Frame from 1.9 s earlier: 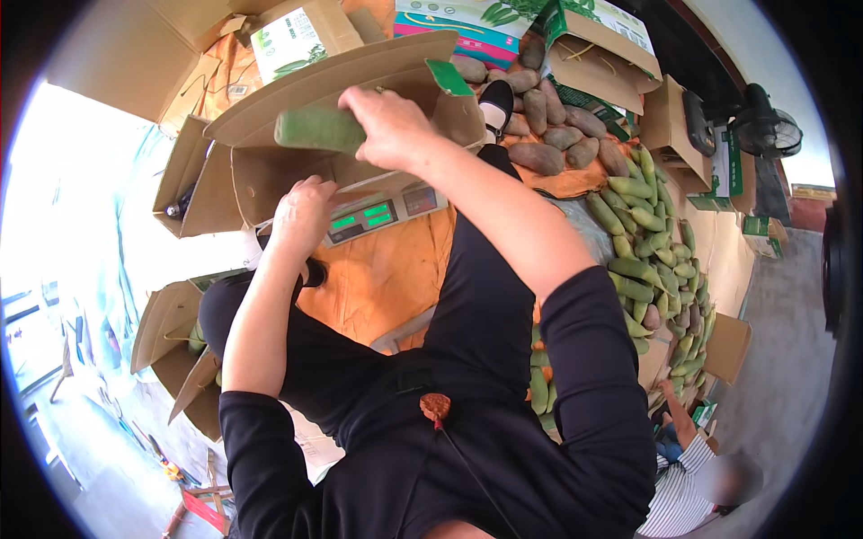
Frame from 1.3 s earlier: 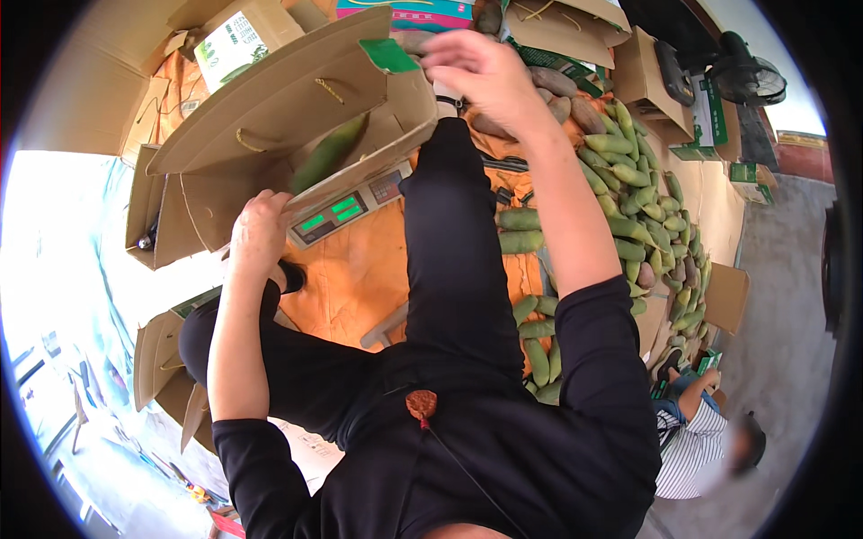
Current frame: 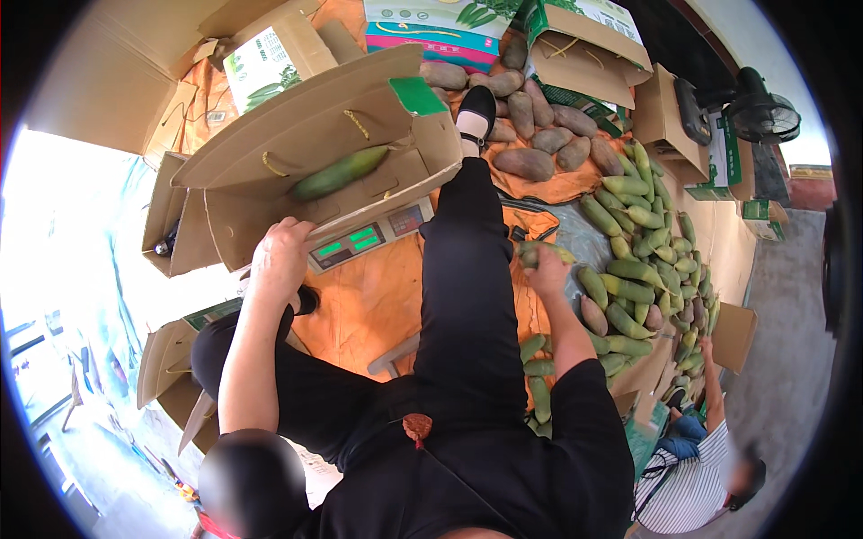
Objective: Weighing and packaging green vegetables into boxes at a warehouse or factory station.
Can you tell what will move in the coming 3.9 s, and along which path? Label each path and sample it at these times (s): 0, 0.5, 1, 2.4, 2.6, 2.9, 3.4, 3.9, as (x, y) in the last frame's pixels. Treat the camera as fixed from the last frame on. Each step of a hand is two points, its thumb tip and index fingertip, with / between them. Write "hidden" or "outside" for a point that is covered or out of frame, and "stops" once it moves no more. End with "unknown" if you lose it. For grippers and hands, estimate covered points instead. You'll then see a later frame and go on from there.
green radish: (545, 255) (561, 152) (355, 167) (388, 177) stops
green radish: (538, 280) (538, 280) (538, 280) (538, 280) (530, 260) (519, 237) (566, 156) (302, 157)
right hand: (528, 273)/(535, 252) (601, 174)/(643, 140) (400, 143)/(411, 107) (521, 265)/(521, 259) (520, 266)/(524, 248) (521, 253)/(533, 232) (621, 181)/(670, 147) (303, 185)/(302, 138)

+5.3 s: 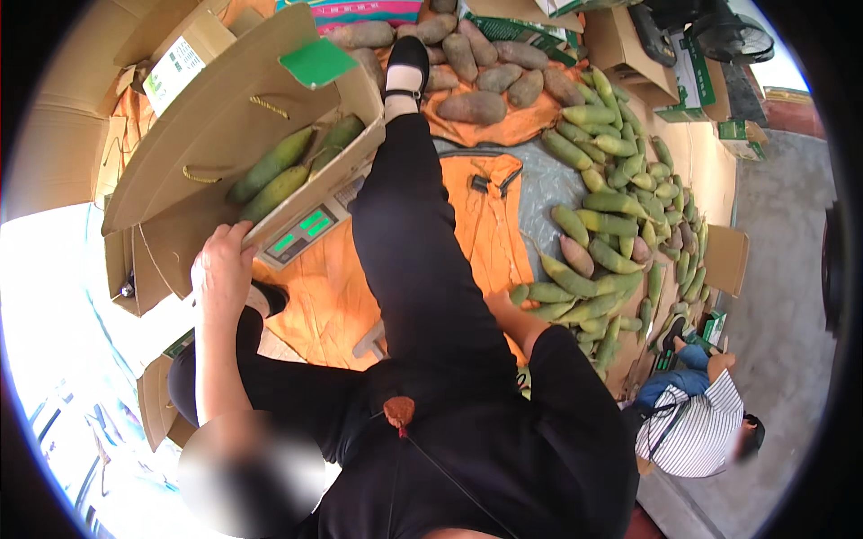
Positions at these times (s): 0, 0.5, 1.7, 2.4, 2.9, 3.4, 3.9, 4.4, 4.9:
cardboard gift box with green tab: (249, 168) (251, 160) (234, 169) (237, 166) (244, 161) (247, 159) (250, 153) (239, 161) (242, 152)
green radish with long root: hidden hidden (408, 82) (306, 140) stops
green radish: hidden hidden hidden hidden hidden (493, 247) (508, 229) (548, 179) hidden
left hand: (250, 249)/(247, 226) (253, 251)/(248, 231) (250, 250)/(251, 242) (240, 251)/(241, 244) (247, 251)/(245, 223) (254, 249)/(247, 225) (260, 245)/(254, 225) (251, 247)/(248, 235) (251, 250)/(249, 232)
right hand: (480, 312)/(482, 307) (489, 317)/(487, 309) (364, 126)/(342, 49) (367, 107)/(371, 85) (473, 239)/(477, 237) (484, 247)/(494, 237) (497, 244)/(494, 249) (635, 168)/(618, 180) (471, 79)/(465, 72)

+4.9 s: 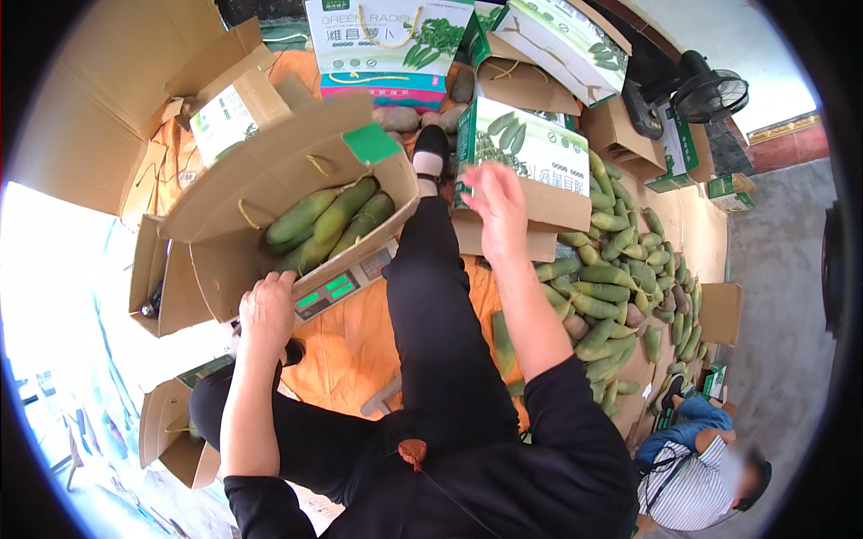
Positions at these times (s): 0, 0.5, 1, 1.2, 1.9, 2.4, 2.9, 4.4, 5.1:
green radish: (503, 344) (503, 344) (503, 344) (503, 344) (503, 344) (503, 344) (501, 338) (232, 229) hidden
white and green printed radish box: (526, 175) (522, 171) (573, 186) (608, 104) (551, 19) stops
left hand: (291, 295)/(290, 280) (287, 293)/(287, 286) (293, 297)/(293, 283) (287, 295)/(288, 290) (287, 297)/(286, 290) (287, 291)/(288, 278) (287, 295)/(286, 281) (265, 307)/(268, 304) (275, 305)/(269, 304)
right hand: (489, 171)/(484, 165) (497, 187)/(487, 198) (555, 238)/(569, 228) (606, 164)/(616, 149) (539, 94)/(549, 92) (494, 262)/(494, 257) (495, 334)/(511, 325) (332, 206)/(339, 132) (418, 174)/(420, 148)

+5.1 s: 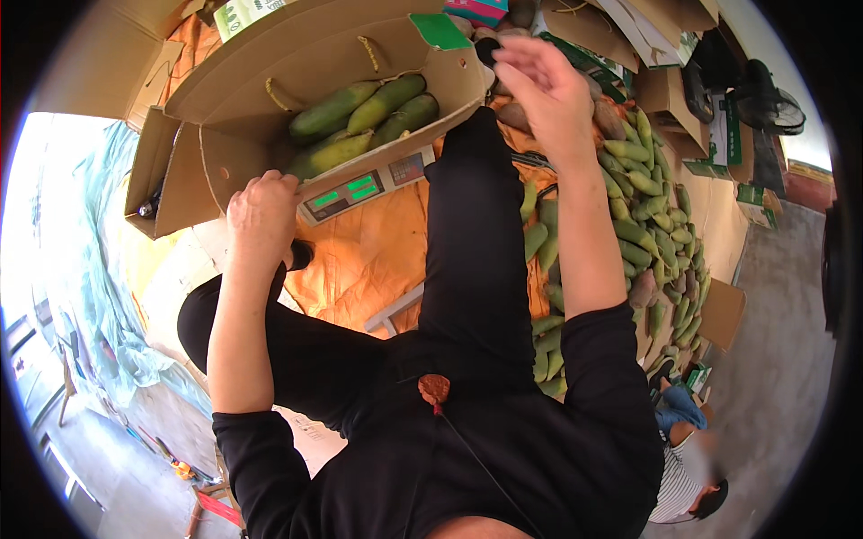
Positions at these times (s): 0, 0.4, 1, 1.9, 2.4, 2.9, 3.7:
cardboard gift box with green tab: (330, 108) (333, 106) (321, 107) (332, 100) (325, 106) (335, 108) (357, 100)
long green radish: hidden hidden (523, 234) (567, 142) (346, 80) (351, 133) (351, 133)
left hand: (295, 196)/(288, 195) (298, 195)/(293, 185) (299, 202)/(293, 188) (307, 194)/(301, 188) (309, 191)/(303, 183) (310, 197)/(305, 179) (331, 191)/(327, 163)
right hand: (499, 68)/(503, 44) (515, 223)/(522, 216) (501, 255)/(513, 251) (569, 187)/(572, 150) (391, 106)/(367, 52) (545, 146)/(547, 132) (524, 221)/(529, 220)

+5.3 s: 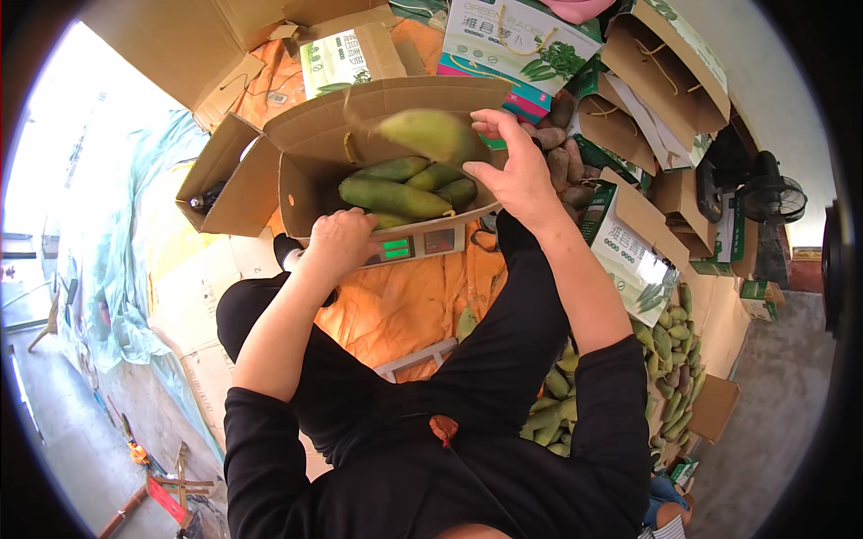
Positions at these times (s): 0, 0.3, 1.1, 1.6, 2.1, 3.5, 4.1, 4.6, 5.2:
cardboard gift box with green tab: hidden (389, 168) (393, 169) (390, 167) (373, 165) (261, 430) stops
green radish: (431, 135) (429, 167) (429, 167) (429, 167) (429, 167) hidden hidden hidden hidden
right hand: (474, 161)/(483, 116) (522, 132)/(531, 114) (510, 140)/(507, 143) (505, 137)/(502, 140) (500, 119)/(491, 128) (234, 364)/(234, 356) (517, 140)/(515, 133) (624, 206)/(625, 199) (628, 220)/(631, 210)

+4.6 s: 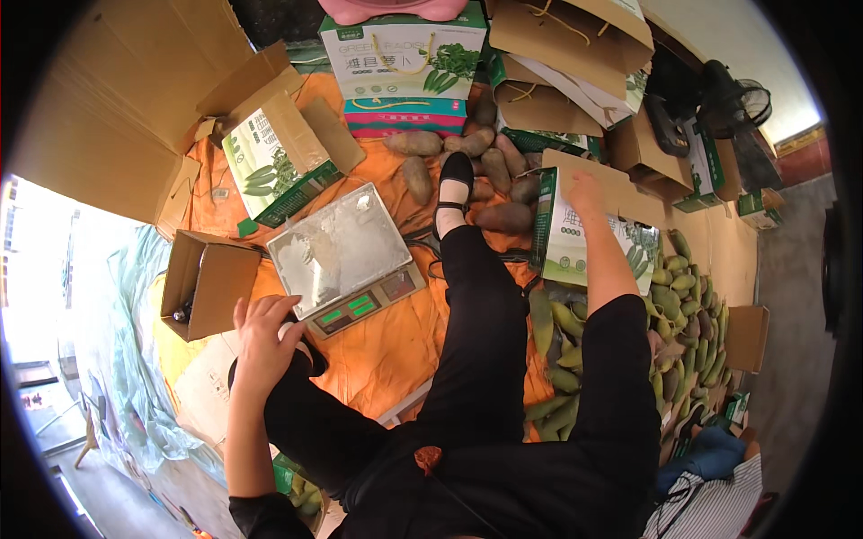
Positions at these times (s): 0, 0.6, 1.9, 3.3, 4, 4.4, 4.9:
green radish: (449, 352) (449, 352) (449, 352) (449, 352) (449, 352) (512, 349) (508, 323)
white and green printed radish box: (597, 226) (597, 224) (594, 236) (300, 244) (312, 239) stops
left hand: (296, 326)/(290, 303) (300, 328)/(295, 311) (298, 339)/(295, 324) (265, 330)/(258, 310) (271, 322)/(267, 298) (271, 322)/(271, 299) (268, 321)/(273, 314)
right hand: (576, 185)/(575, 177) (586, 196)/(587, 184) (586, 250)/(585, 233) (284, 307)/(284, 298) (514, 311)/(519, 308) (503, 352)/(508, 356) (496, 341)/(513, 331)

